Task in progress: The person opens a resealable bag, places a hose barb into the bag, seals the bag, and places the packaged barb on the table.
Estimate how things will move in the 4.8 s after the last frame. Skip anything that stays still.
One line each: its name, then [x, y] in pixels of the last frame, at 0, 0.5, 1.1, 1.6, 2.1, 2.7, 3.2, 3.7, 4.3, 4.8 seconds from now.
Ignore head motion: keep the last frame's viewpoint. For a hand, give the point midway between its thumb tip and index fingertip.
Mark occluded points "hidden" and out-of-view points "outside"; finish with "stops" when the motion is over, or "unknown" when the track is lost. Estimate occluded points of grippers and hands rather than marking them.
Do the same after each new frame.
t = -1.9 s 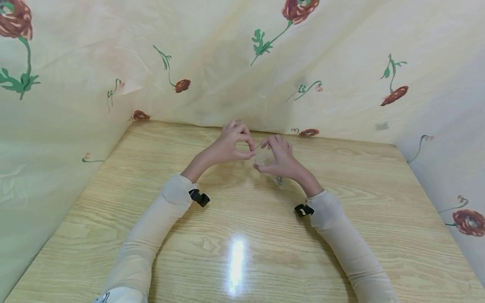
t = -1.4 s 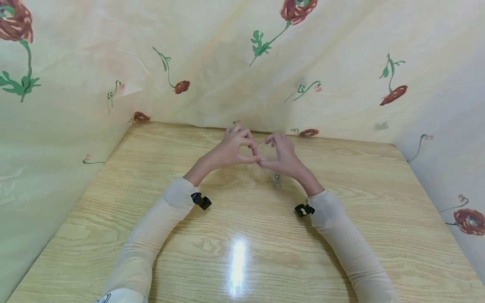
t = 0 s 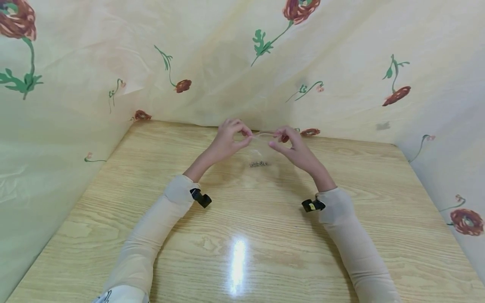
left hand: [259, 138] [258, 137] [258, 136] [263, 140] [269, 145] stops

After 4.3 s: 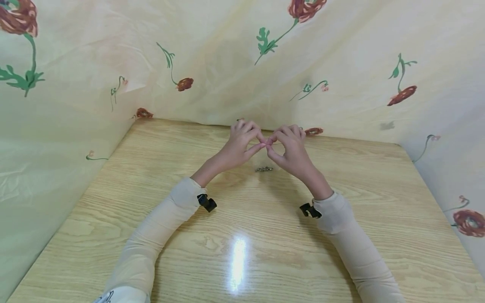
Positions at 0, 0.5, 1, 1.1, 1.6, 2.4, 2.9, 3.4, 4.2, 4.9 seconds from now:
left hand: [273, 145] [272, 144] [270, 144] [270, 144] [268, 142] [264, 142] [262, 141] [260, 140] [256, 137] [255, 137]
right hand: [276, 146] [276, 146] [276, 146] [276, 146] [277, 145] [281, 146] [283, 145] [287, 145] stops

